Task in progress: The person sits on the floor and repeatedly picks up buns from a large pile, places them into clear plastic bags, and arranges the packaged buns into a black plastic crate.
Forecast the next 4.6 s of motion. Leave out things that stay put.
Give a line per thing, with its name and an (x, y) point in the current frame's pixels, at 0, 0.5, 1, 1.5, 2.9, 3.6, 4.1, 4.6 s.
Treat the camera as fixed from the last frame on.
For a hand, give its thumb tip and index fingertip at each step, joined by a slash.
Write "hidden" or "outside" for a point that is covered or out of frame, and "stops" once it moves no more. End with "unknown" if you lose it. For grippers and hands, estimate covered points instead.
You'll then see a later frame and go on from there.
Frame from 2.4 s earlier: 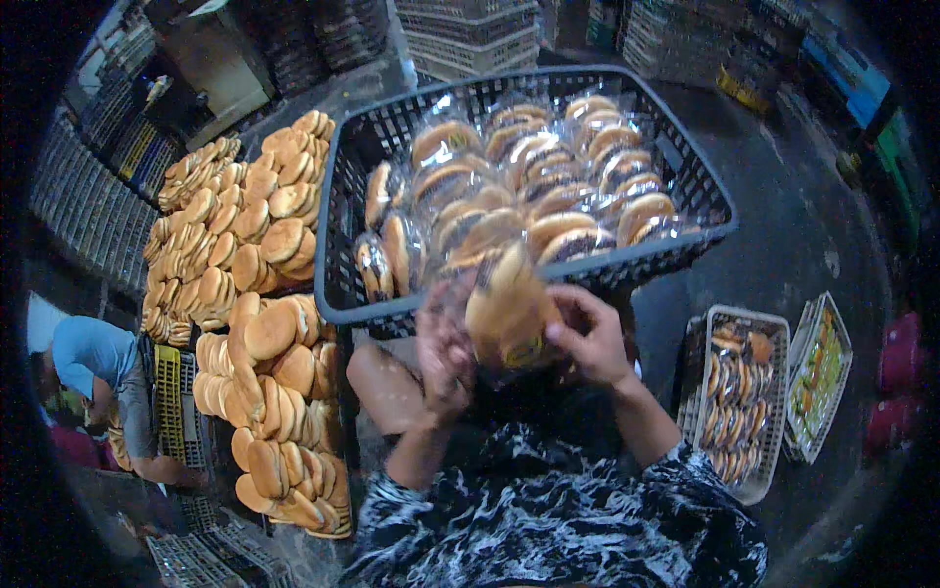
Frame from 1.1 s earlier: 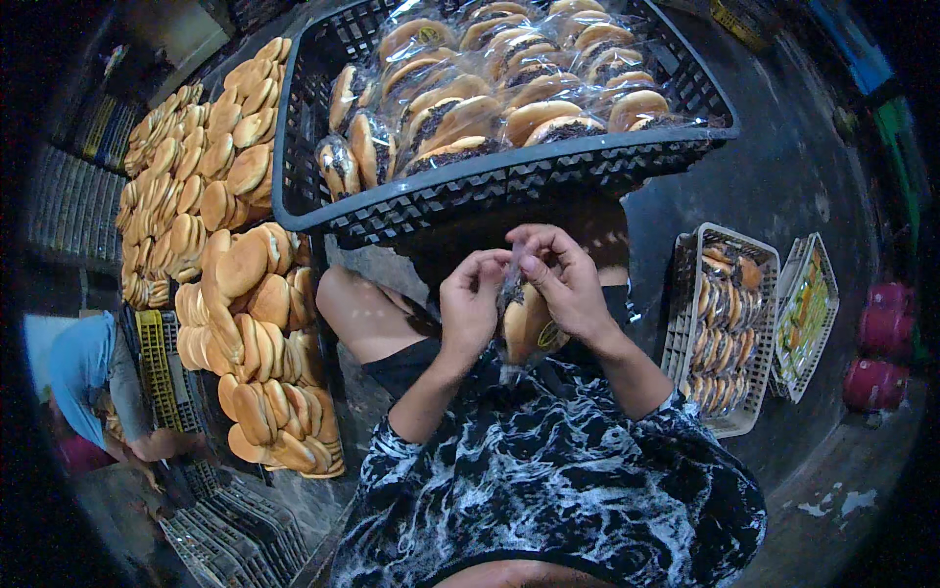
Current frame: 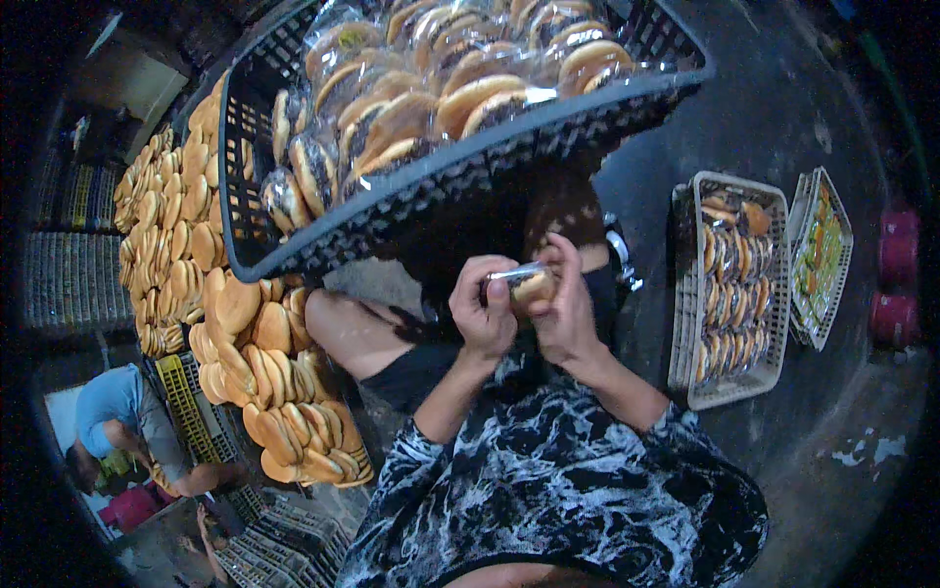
bagged filled bun: (529, 288) (486, 288) (479, 288) (488, 289) (259, 107) stops
bagged filled bun: (394, 159) (394, 159) (394, 159) (394, 159) (379, 152) (469, 322) (477, 335) (485, 337)
left hand: (496, 280)/(500, 269) (426, 266)/(437, 262) (417, 275)/(428, 270) (468, 291)/(456, 273) (354, 213)/(348, 204) (425, 329)/(434, 261) (443, 307)/(448, 306) (444, 289)/(430, 271)
right hand: (527, 288)/(552, 241) (599, 252)/(621, 247) (629, 269)/(633, 270) (485, 279)/(469, 263) (560, 132)/(463, 170) (505, 281)/(495, 293) (463, 299)/(451, 278) (445, 276)/(449, 269)

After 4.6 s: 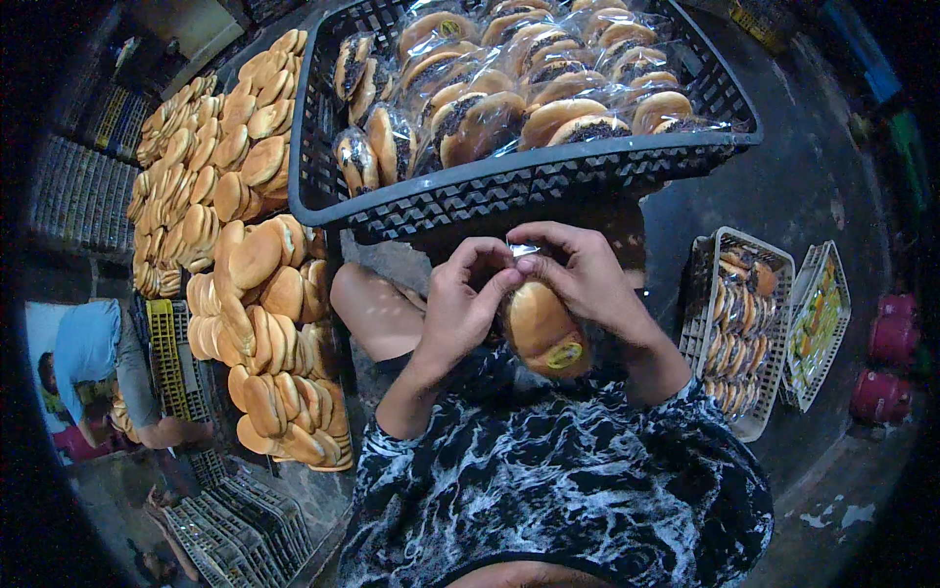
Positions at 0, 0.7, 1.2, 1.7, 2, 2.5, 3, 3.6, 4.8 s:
bagged filled bun: (543, 326) (562, 274) (558, 273) (558, 264) (563, 284) (488, 160) (451, 150) (454, 160) (454, 160)
bagged filled bun: (480, 128) (480, 128) (480, 128) (480, 128) (480, 128) (475, 113) (471, 101) (508, 251) (532, 329)
left hand: (517, 274)/(506, 255) (557, 270)/(552, 249) (531, 247)/(526, 235) (541, 260)/(531, 238) (558, 299)/(542, 261) (394, 142)/(409, 102) (495, 138)/(468, 158) (511, 304)/(485, 222) (527, 289)/(522, 284)
right hand: (524, 261)/(526, 256) (557, 270)/(585, 231) (627, 274)/(635, 274) (651, 276)/(650, 277) (557, 257)/(549, 240) (525, 206)/(532, 179) (486, 107)/(467, 89) (571, 257)/(570, 209) (532, 298)/(529, 285)

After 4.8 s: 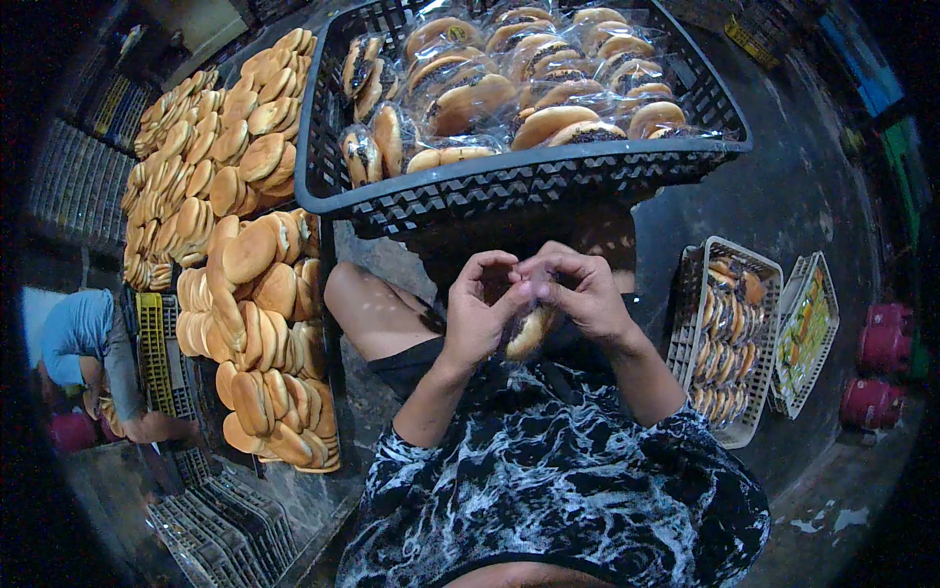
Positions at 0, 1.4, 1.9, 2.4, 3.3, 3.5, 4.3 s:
bagged filled bun: (529, 323) (577, 282) (551, 277) (549, 278) (449, 138) (459, 140) (460, 140)
bagged filled bun: (470, 103) (470, 103) (470, 103) (470, 103) (482, 95) (472, 100) (572, 203)
left hand: (525, 283)/(520, 278) (558, 250)/(560, 246) (519, 247)/(525, 243) (543, 282)/(542, 255) (504, 123)/(497, 101) (493, 153)/(483, 135) (517, 229)/(538, 193)
right hand: (530, 290)/(528, 278) (626, 250)/(640, 250) (637, 328)/(641, 325) (550, 248)/(541, 230) (583, 239)/(569, 224) (584, 251)/(571, 237) (627, 219)/(590, 187)

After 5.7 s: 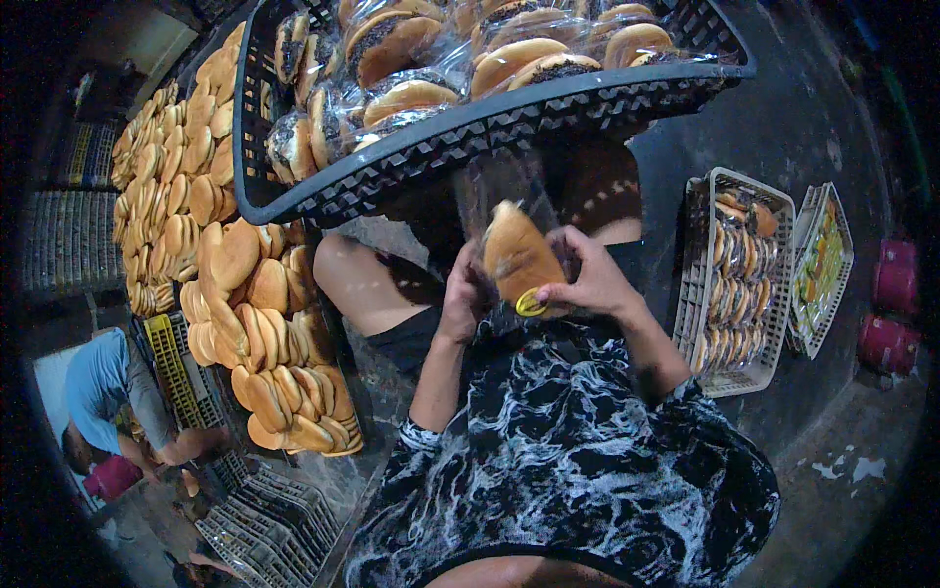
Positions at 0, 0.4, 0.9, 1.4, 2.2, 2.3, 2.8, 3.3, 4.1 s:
bagged filled bun: (521, 260) (551, 274) (529, 293) (538, 294) (523, 325) (527, 317) (582, 265) (537, 257) (488, 198)
left hand: (473, 266)/(497, 235) (499, 282)/(502, 228) (516, 279)/(511, 257) (525, 264)/(506, 245) (520, 270)/(525, 276) (526, 271)/(529, 268) (554, 233)/(557, 231) (512, 237)/(512, 227) (441, 185)/(430, 161)
right hand: (539, 290)/(544, 249) (584, 261)/(573, 274) (540, 253)/(531, 242) (527, 248)/(520, 236) (534, 291)/(546, 280) (543, 280)/(554, 272) (628, 216)/(639, 217) (642, 237)/(645, 240) (486, 197)/(485, 166)

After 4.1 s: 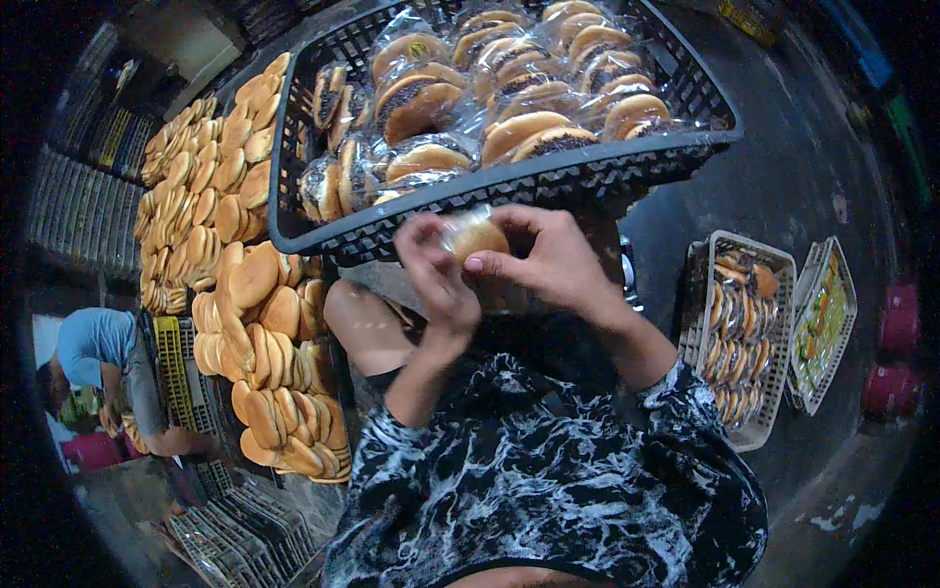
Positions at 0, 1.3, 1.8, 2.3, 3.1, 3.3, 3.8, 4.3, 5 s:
bagged filled bun: (485, 257) (417, 134) stops
bagged filled bun: (421, 109) (517, 326) (530, 360) (516, 355) (504, 356) (516, 350) (559, 301) (544, 303) (506, 276)
left hand: (441, 243)/(435, 222) (517, 344)/(494, 281) (511, 351)/(518, 309) (489, 301)/(502, 309) (491, 299)/(497, 308) (511, 292)/(515, 300) (531, 264)/(532, 268) (492, 276)/(496, 278) (479, 267)/(472, 252)
right hand: (479, 256)/(483, 229) (547, 315)/(547, 299) (535, 308)/(532, 322) (509, 304)/(500, 291) (505, 323)/(500, 294) (522, 328)/(529, 311) (628, 272)/(649, 266) (637, 329)/(643, 324) (498, 221)/(486, 231)

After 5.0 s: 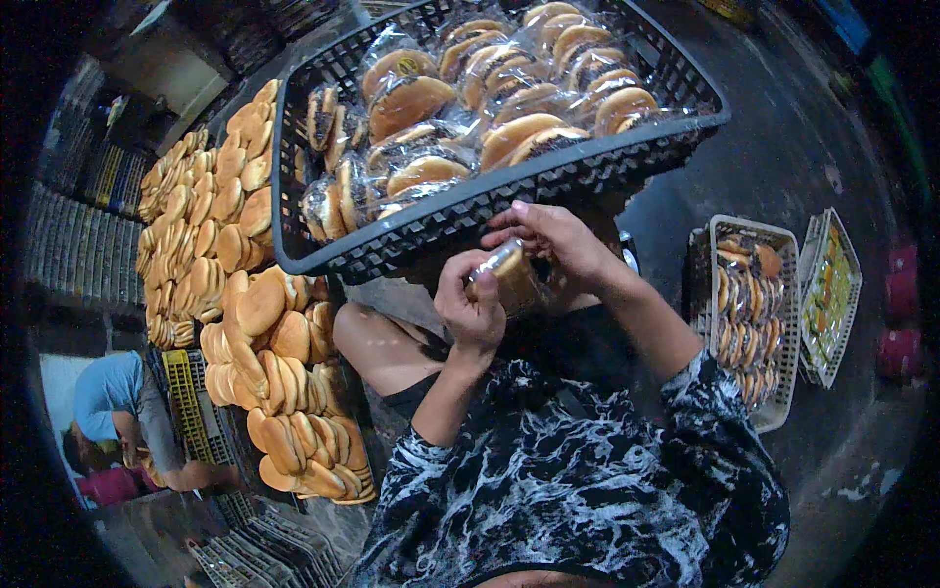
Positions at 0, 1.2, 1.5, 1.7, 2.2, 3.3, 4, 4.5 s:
bagged filled bun: (515, 279) (403, 132) stops
bagged filled bun: (410, 104) (386, 21) (516, 258) (530, 341) (535, 352) (524, 371) (512, 405) (575, 318)
left hand: (489, 271)/(481, 258) (408, 71)/(397, 61) (515, 315)/(476, 234) (535, 369)/(512, 301) (490, 319)/(503, 298) (507, 327)/(493, 320) (507, 365)/(514, 366) (537, 302)/(537, 291)
right hand: (504, 225)/(493, 236) (418, 60)/(414, 20) (561, 266)/(561, 220) (565, 312)/(566, 303) (570, 290)/(560, 299) (511, 315)/(517, 311) (518, 383)/(522, 368) (632, 271)/(643, 266)

